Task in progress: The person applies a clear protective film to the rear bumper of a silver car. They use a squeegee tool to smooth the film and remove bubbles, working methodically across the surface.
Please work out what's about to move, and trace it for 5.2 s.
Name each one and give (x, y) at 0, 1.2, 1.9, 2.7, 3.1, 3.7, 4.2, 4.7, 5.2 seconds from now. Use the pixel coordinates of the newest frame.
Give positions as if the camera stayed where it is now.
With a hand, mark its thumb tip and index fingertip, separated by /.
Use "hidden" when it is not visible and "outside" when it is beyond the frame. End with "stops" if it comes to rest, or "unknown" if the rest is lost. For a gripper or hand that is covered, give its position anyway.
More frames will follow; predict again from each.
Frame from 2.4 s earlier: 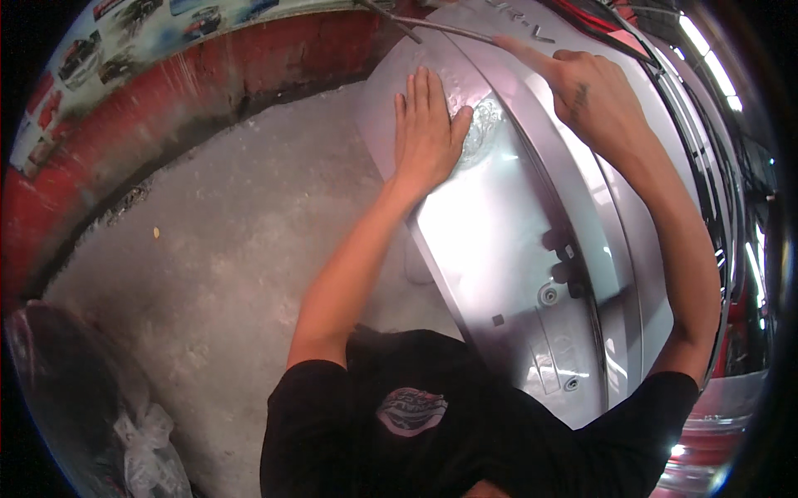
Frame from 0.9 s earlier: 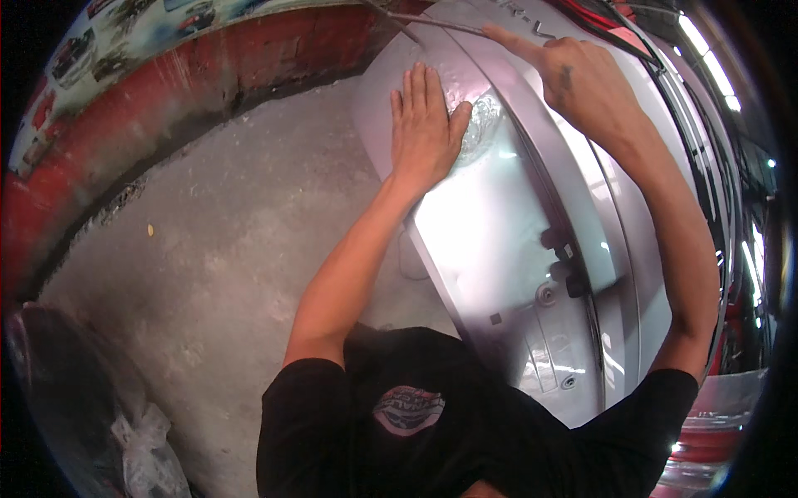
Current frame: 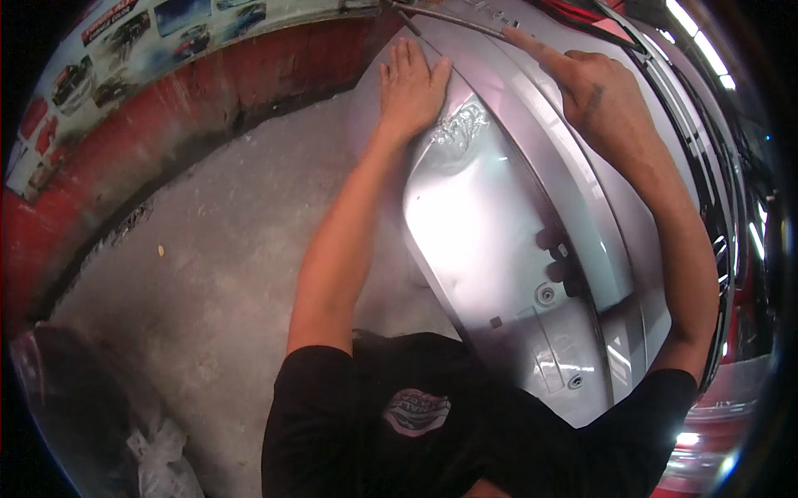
T-shaped metal hammer tool: (459, 21) (431, 49) (433, 46) (422, 53) (433, 41) (436, 42) (502, 30) (560, 92) (603, 153)
silver car tailgate: (567, 224) (562, 224) (564, 223) (563, 224) (564, 223) (563, 223) (567, 221) (560, 251) (476, 269)
left hand: (447, 63)/(408, 41) (467, 137)/(421, 97) (465, 138)/(423, 97) (466, 138)/(423, 97) (465, 139)/(423, 98) (463, 138)/(422, 97) (419, 42)/(386, 32) (461, 146)/(434, 99) (358, 51)/(353, 55)
right hand: (564, 74)/(511, 30) (558, 86)/(483, 45) (557, 82)/(479, 38) (543, 84)/(469, 46) (555, 83)/(479, 39) (560, 88)/(486, 44) (613, 119)/(564, 60) (618, 182)/(608, 123) (622, 218)/(630, 162)

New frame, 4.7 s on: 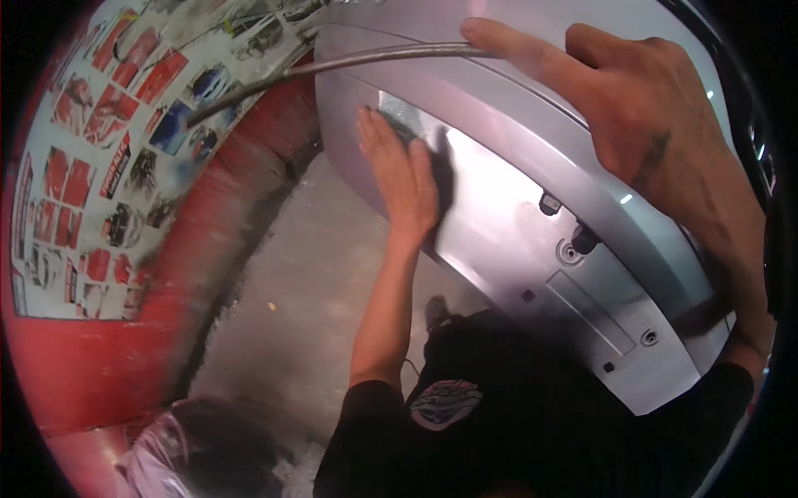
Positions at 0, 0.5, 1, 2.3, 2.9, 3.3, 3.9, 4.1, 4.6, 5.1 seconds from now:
T-shaped metal hammer tool: (405, 51) (494, 78) (524, 86) (648, 453) (643, 425) (647, 423) (630, 442) (631, 459) (654, 447) (629, 463)
silver car tailgate: (580, 187) (530, 226) (539, 231) (682, 259) (700, 296) (715, 327) (689, 287) (647, 255) (621, 227) (625, 223)
left hand: (416, 138)/(371, 109) (303, 100)/(310, 99) (340, 163)/(320, 152) (507, 269)/(538, 272) (647, 403)/(673, 404) (686, 405)/(706, 402) (611, 399)/(635, 404) (578, 384)/(606, 385) (492, 314)/(524, 297) (437, 249)/(469, 227)
right hand: (569, 86)/(481, 34) (600, 130)/(548, 57) (613, 168)/(587, 90) (646, 427)/(645, 418) (641, 414)/(640, 400) (639, 411)/(640, 395) (622, 426)/(628, 414) (622, 441)/(630, 429) (634, 432)/(645, 412) (605, 438)/(620, 417)

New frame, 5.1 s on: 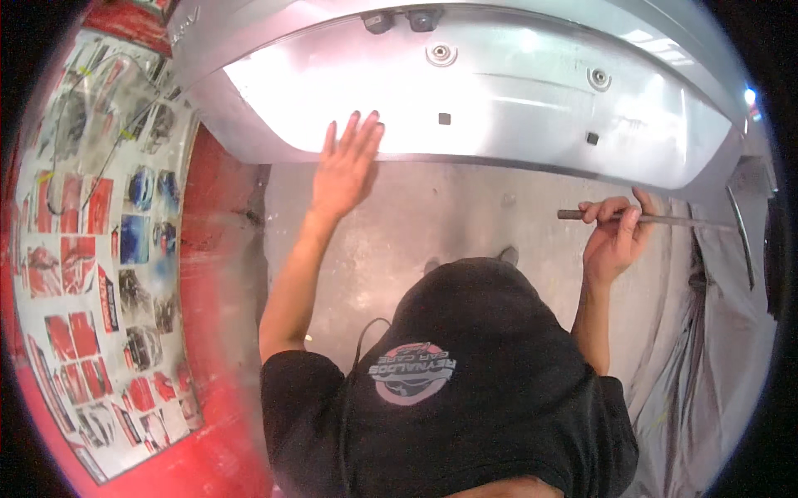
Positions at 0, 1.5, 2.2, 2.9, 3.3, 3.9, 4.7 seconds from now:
T-shaped metal hammer tool: (680, 222) (542, 177) (510, 179) (452, 135) (425, 160) (405, 150) (408, 165)
silver car tailgate: (499, 37) (429, 7) (444, 5) (444, 6) (436, 8) (427, 23) (373, 15)
left hand: (371, 164)/(377, 126) (363, 159)/(335, 120) (338, 109)/(303, 69) (319, 102)/(299, 57) (287, 133)/(265, 82) (290, 118)/(289, 62) (274, 133)/(284, 73)
right hand: (635, 212)/(633, 186) (523, 245)/(522, 219) (503, 245)/(500, 223) (461, 222)/(455, 191) (453, 223)/(445, 197) (425, 216)/(424, 181) (380, 237)/(399, 207)

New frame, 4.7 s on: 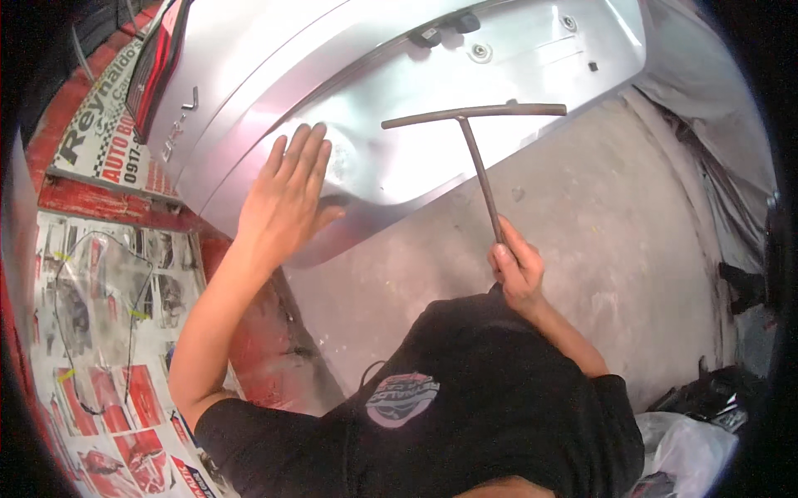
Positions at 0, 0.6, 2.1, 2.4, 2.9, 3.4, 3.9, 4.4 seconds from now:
T-shaped metal hammer tool: (481, 172) (519, 151) (653, 111) (650, 104) (648, 101) (619, 89) (566, 118) (539, 151)
silver car tailgate: (387, 50) (422, 3) outside outside (449, 7) (420, 35) (398, 49) (387, 70)
left hand: (335, 212)/(322, 140) (380, 181)/(367, 115) (608, 43)/(601, 3) (603, 60)/(593, 19) (604, 72)/(589, 31) (450, 175)/(400, 127) (419, 187)/(385, 121) (363, 235)/(351, 157)
right hand: (499, 249)/(495, 213) (526, 229)/(529, 199) (632, 132)/(626, 127) (634, 136)/(625, 129) (631, 143)/(624, 131) (605, 146)/(593, 128) (561, 193)/(549, 168) (539, 224)/(531, 195)

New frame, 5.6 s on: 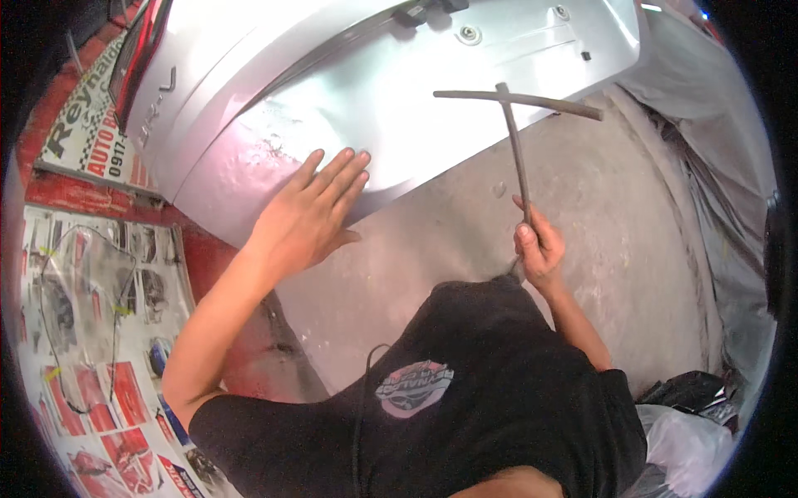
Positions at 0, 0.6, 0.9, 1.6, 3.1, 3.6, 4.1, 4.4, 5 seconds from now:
T-shaped metal hammer tool: (516, 149) (495, 151) (481, 142) (452, 143) (382, 96) (359, 102) (413, 95) (436, 107) (429, 144)
silver car tailgate: (374, 44) (381, 39) (375, 43) (368, 32) (366, 26) (369, 31) (373, 35) (369, 48) (374, 68)
left hand: (353, 236)/(362, 172) (333, 177)/(316, 114) (357, 172)/(326, 118) (350, 178)/(326, 121) (343, 200)/(317, 143) unknown
right hand: (521, 227)/(520, 198) (512, 221)/(505, 193) (502, 223)/(493, 192) (487, 220)/(479, 189) (441, 174)/(425, 130) (428, 174)/(410, 128) (464, 175)/(453, 131) (483, 191)/(476, 149) (488, 222)/(477, 184)

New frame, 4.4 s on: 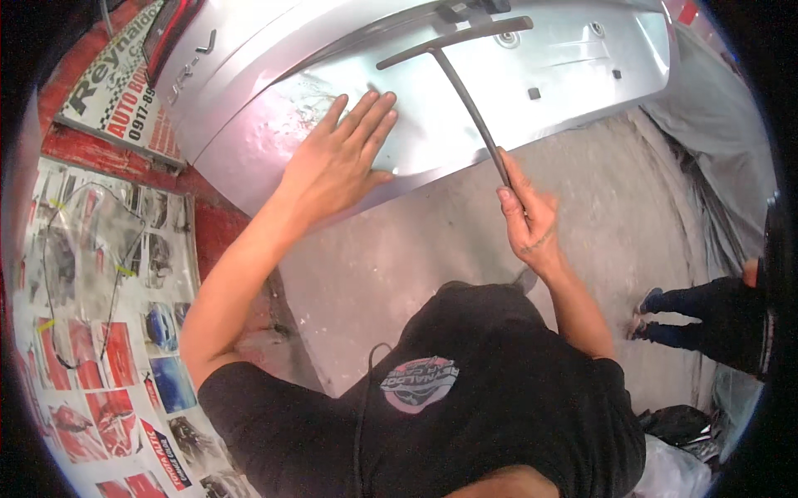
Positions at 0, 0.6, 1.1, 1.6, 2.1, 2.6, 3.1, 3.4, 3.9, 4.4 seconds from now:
T-shaped metal hammer tool: (469, 103) (457, 138) (453, 158) (445, 160) (425, 155) (438, 144) (426, 136) (412, 129) (397, 116) (457, 123)
silver car tailgate: (411, 37) (413, 58) (408, 61) (408, 59) (410, 53) (414, 51) (405, 43) (402, 43) (401, 43) (430, 0)
left hand: (385, 175)/(388, 112) (365, 191)/(368, 126) (330, 178)/(327, 118) (355, 200)/(361, 144) (343, 171)/(320, 116) (338, 168)/(314, 114) (342, 170)/(312, 114) (342, 172)/(305, 120) (337, 174)/(301, 124) (354, 169)/(342, 123)
right hand: (504, 190)/(503, 149) (505, 221)/(499, 183) (496, 232)/(490, 197) (492, 229)/(485, 194) (484, 222)/(474, 185) (485, 218)/(478, 179) (488, 220)/(474, 177) (486, 208)/(470, 162) (481, 196)/(458, 142) (501, 209)/(500, 172)

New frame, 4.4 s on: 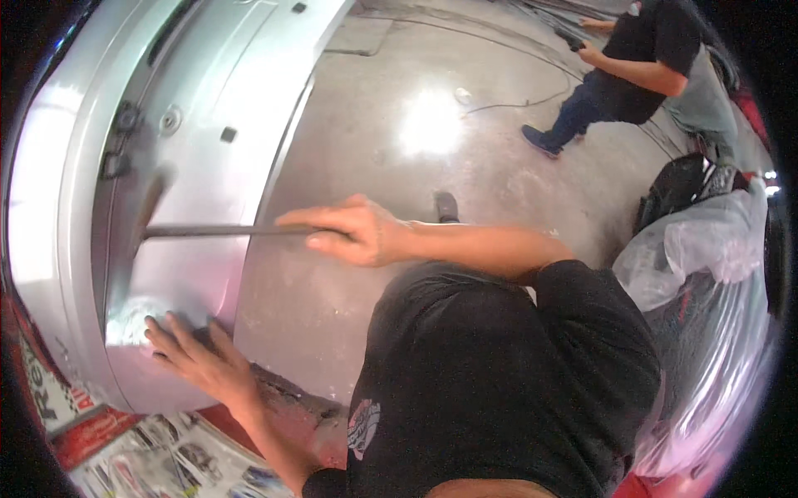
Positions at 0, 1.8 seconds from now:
T-shaped metal hammer tool: (218, 230) (446, 115)
right hand: (311, 247)/(285, 218) (474, 127)/(467, 124)

